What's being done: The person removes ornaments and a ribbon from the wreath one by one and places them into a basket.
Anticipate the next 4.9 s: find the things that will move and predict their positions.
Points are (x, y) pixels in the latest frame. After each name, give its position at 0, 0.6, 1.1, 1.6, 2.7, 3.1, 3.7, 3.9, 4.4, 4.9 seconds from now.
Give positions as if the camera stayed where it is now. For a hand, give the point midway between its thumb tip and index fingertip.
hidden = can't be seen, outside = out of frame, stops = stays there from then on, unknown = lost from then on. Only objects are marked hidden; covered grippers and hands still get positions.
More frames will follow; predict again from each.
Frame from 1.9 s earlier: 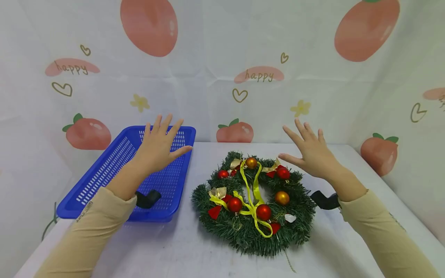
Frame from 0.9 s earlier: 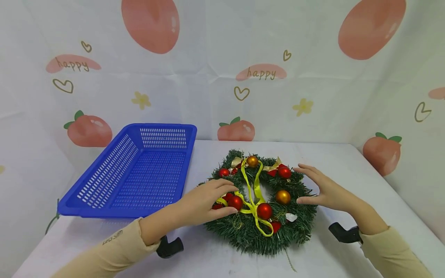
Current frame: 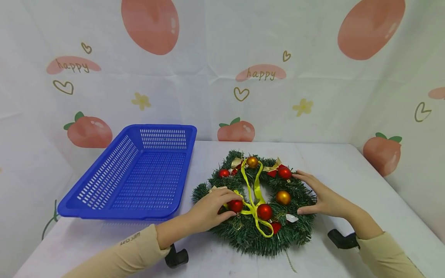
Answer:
red ball ornament: (236, 205) (235, 199) (230, 191) (214, 170) (170, 145) (166, 147) (167, 151) (167, 152) (176, 170) (176, 170)
left hand: (238, 208) (236, 201) (230, 194) (215, 173) (168, 145) (163, 147) (165, 152) (163, 154) (169, 151) (199, 161)

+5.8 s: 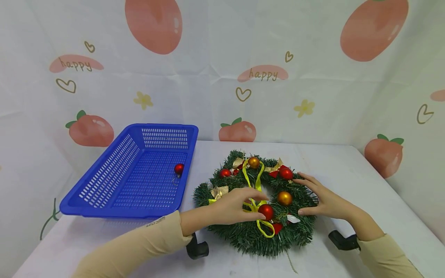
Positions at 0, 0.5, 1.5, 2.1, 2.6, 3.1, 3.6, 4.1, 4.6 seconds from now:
red ball ornament: (266, 212) (265, 212) (262, 209) (252, 199) (231, 183) (211, 163) (193, 148) (181, 139) (174, 137)
left hand: (265, 210) (268, 212) (262, 210) (252, 199) (231, 184) (209, 164) (190, 148) (178, 139) (171, 136)

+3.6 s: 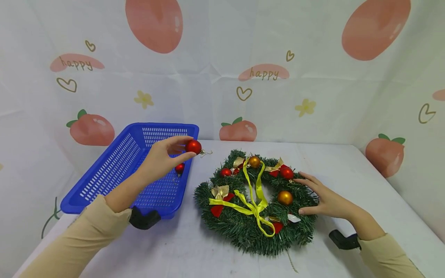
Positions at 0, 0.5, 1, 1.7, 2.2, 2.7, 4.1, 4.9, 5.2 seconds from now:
red ball ornament: (193, 148) (182, 138) (175, 136) (170, 136) (168, 144) (169, 148) (131, 169) stops
left hand: (190, 147) (179, 138) (172, 135) (166, 136) (165, 144) (166, 150) (219, 155) (231, 164) (230, 168)

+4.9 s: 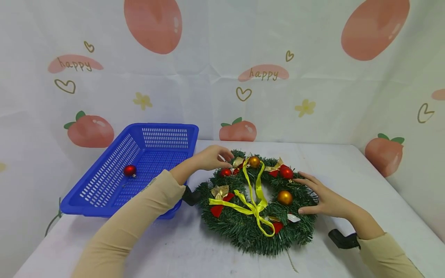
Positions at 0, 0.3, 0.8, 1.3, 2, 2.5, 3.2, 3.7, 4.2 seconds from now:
red ball ornament: (226, 173) (226, 173) (227, 172) (227, 170) (230, 165) (226, 163) (219, 163) (203, 158) (183, 149)
left hand: (231, 164) (230, 169) (227, 173) (227, 173) (230, 164) (226, 162) (217, 162) (200, 156) (181, 147)

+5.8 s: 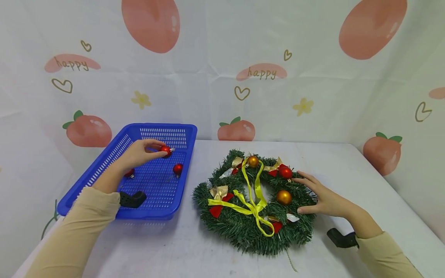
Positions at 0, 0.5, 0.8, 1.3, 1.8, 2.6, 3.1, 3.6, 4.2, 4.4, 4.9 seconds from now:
left hand: (162, 150) (164, 154) (166, 151) (202, 149) (233, 151) (251, 156) (254, 159) (253, 164) (252, 162) stops

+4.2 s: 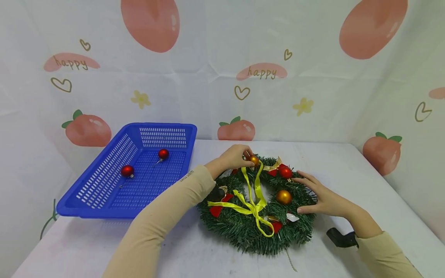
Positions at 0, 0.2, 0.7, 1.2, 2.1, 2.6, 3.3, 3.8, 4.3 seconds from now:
gold ball ornament: (254, 160) (254, 158) (251, 161) (246, 164) (226, 156) (202, 145) (171, 138) (166, 142) (168, 150)
left hand: (252, 162) (251, 159) (250, 159) (246, 166) (225, 157) (200, 146) (168, 138) (163, 142) (165, 150)

